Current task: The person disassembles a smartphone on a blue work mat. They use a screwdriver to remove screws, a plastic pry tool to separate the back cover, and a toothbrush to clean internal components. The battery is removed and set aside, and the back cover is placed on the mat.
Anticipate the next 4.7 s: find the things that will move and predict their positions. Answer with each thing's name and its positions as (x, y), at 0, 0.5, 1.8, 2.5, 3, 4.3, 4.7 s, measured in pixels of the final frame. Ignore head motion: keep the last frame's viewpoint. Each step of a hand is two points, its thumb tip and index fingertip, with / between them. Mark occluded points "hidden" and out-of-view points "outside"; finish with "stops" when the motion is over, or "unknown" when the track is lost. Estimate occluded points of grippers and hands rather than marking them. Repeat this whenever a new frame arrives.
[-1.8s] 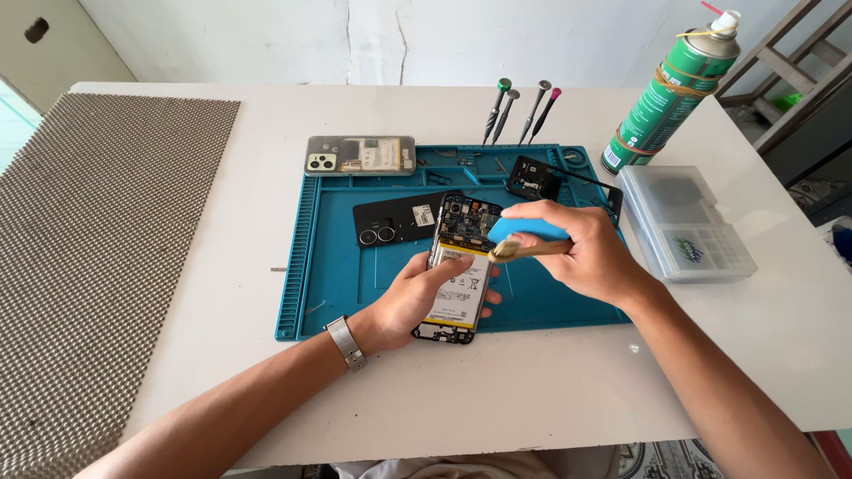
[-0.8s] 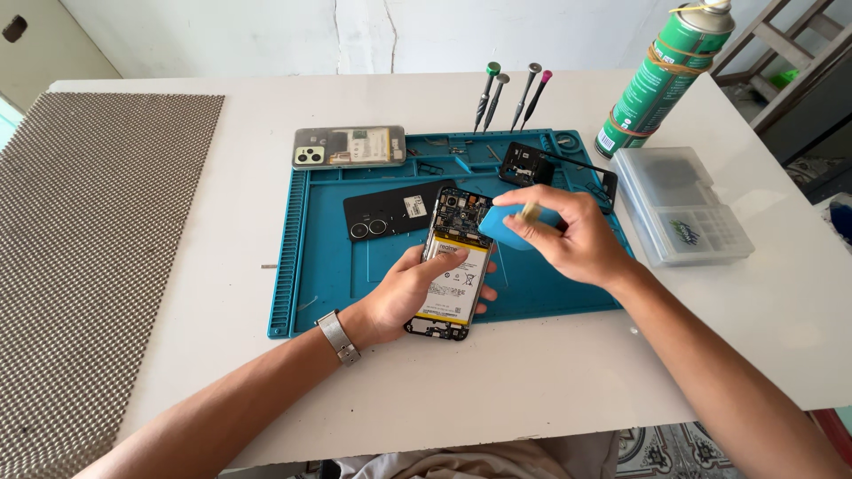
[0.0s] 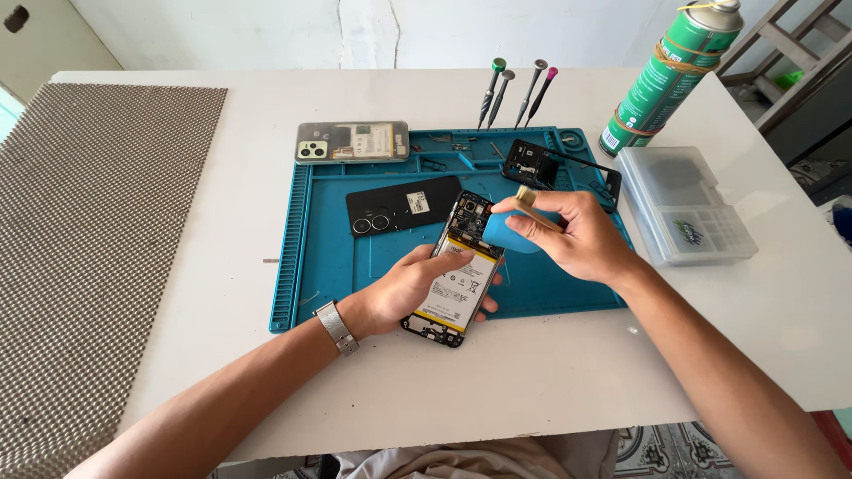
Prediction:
opened smartphone body: (457, 269) (458, 269) (459, 269) (457, 269) (461, 266) (447, 249) (451, 250)
white and yellow phone battery: (453, 286) (454, 287) (455, 285) (454, 286) (457, 283) (447, 263) (453, 266)
wooden toothbrush: (543, 217) (531, 253) (505, 276) (531, 213) (567, 221) (521, 210) (483, 267)
blue plastic pry tool: (510, 232) (502, 233) (486, 227) (503, 230) (534, 205) (522, 226) (527, 233)
left hand: (469, 253)/(495, 270) (467, 253)/(490, 276) (469, 253)/(491, 280) (471, 256)/(495, 275) (468, 252)/(496, 266) (412, 202)/(479, 227) (417, 213)/(475, 237)
right hand: (507, 225)/(498, 215) (513, 235)/(494, 216) (499, 239)/(483, 213) (499, 216)/(489, 208) (531, 194)/(523, 184) (526, 207)/(522, 193) (467, 273)/(468, 265)

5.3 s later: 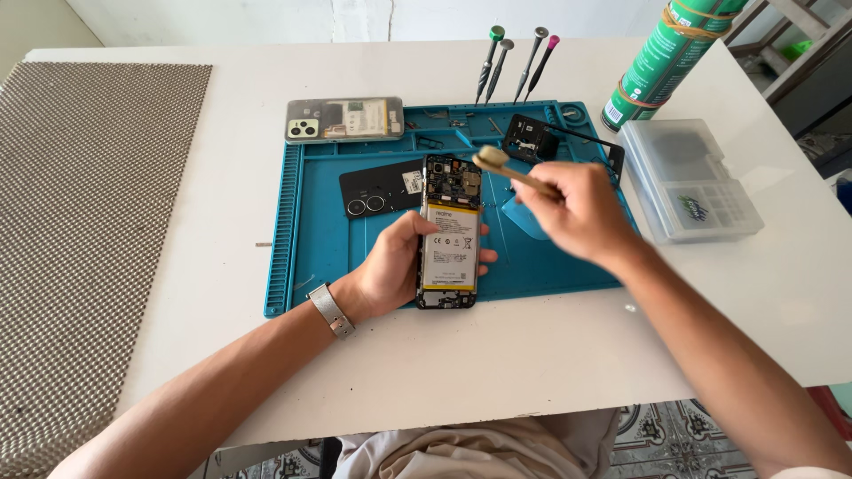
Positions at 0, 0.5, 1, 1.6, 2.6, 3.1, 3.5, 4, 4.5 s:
wooden toothbrush: (524, 180) (525, 179) (533, 188) (536, 212) (560, 146) (505, 195) (499, 188) (515, 173) (495, 192)
blue plastic pry tool: (526, 218) (526, 218) (526, 218) (533, 218) (556, 169) (506, 233) (502, 241) (515, 232) (503, 249)
left hand: (435, 224)/(486, 226) (424, 220)/(482, 219) (426, 222)/(485, 218) (421, 225)/(490, 215) (419, 218)/(484, 213) (417, 218)/(470, 214) (424, 216)/(474, 219) stops
right hand: (517, 193)/(525, 208) (526, 194)/(530, 195) (538, 206)/(546, 191) (532, 231)/(536, 202) (547, 166)/(556, 175) (500, 222)/(513, 233) (489, 225)/(500, 236) (503, 211)/(504, 222) (491, 228)/(508, 246)

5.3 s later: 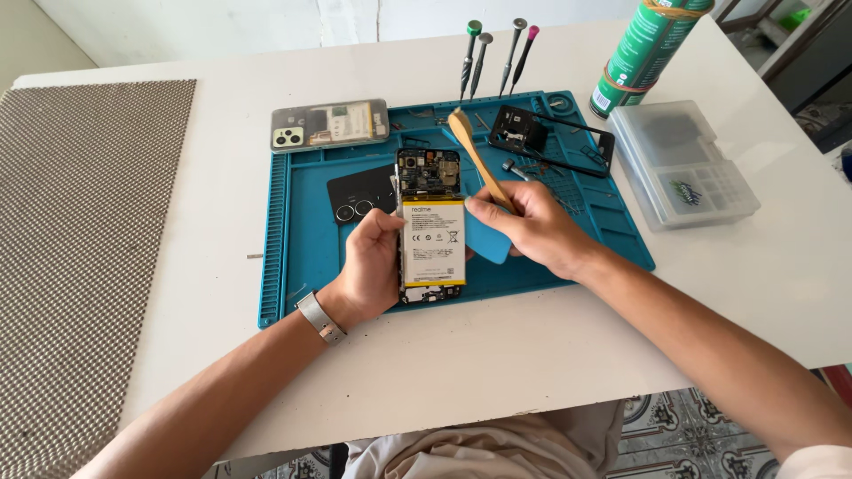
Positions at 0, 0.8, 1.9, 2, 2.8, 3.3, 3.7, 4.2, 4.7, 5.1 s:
opened smartphone body: (431, 226) (419, 222) (421, 225) (421, 226) (388, 205) (365, 186) (301, 175) stops
white and yellow phone battery: (434, 242) (537, 152) stops
wooden toothbrush: (485, 170) (579, 84) (614, 74) (590, 80) (507, 163) (485, 234) (505, 232) stops
blue plastic pry tool: (487, 233) (580, 151) (599, 121) (581, 132) (531, 223) (517, 261) stops
dark grey precision screwdriver: (520, 174) (520, 174) (520, 174) (520, 174) (520, 174) (520, 174) (521, 194) (513, 175) (512, 183) (506, 198)
black phone back cover: (363, 193) (363, 193) (363, 193) (363, 193) (363, 193) (363, 193) (387, 191) stops
left hand: (398, 217)/(450, 212) (410, 206)/(458, 205) (407, 218)/(459, 211) (408, 218)/(460, 211) (363, 203)/(417, 177) (340, 187)/(392, 153) (278, 157)/(334, 152) (277, 155)/(335, 144) (281, 160)/(335, 151) (275, 159)/(327, 144)
right hand: (470, 207)/(473, 221) (554, 134)/(557, 129) (589, 104)/(604, 113) (570, 118)/(583, 124) (517, 196)/(540, 206) (501, 221)/(515, 231) (521, 195)/(531, 185) (524, 180)/(533, 171) (517, 182)/(526, 174) (518, 198)/(529, 192)

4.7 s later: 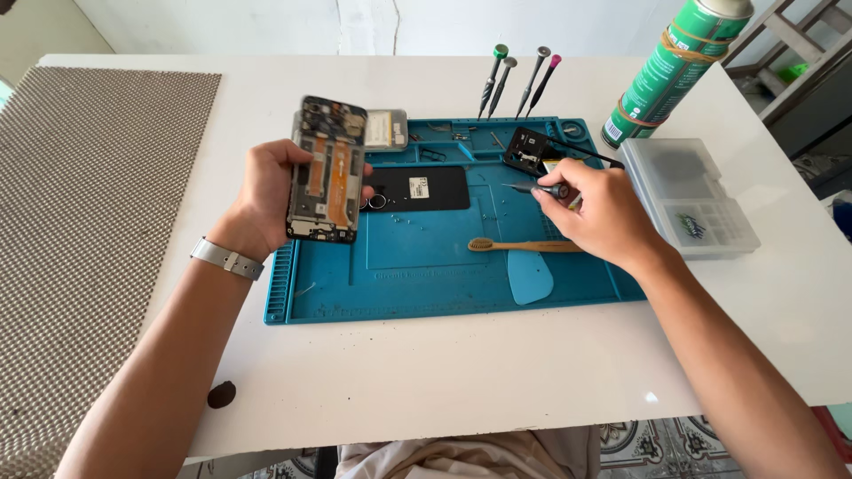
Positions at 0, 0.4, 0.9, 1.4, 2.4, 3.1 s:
opened smartphone body: (326, 170) (324, 165) (326, 162) (330, 163) (332, 170) (372, 198)
dark grey precision screwdriver: (546, 190) (540, 204) (511, 210) (494, 203) (407, 210) (407, 202)
left hand: (306, 153)/(358, 149) (301, 151)/(351, 142) (302, 150)/(353, 142) (305, 151)/(357, 146) (307, 152)/(367, 150) (353, 178)/(403, 179)
right hand: (535, 195)/(545, 188) (535, 210)/(546, 205) (515, 214)/(524, 208) (513, 205)/(520, 202) (446, 209)/(452, 207) (435, 199)/(444, 200)

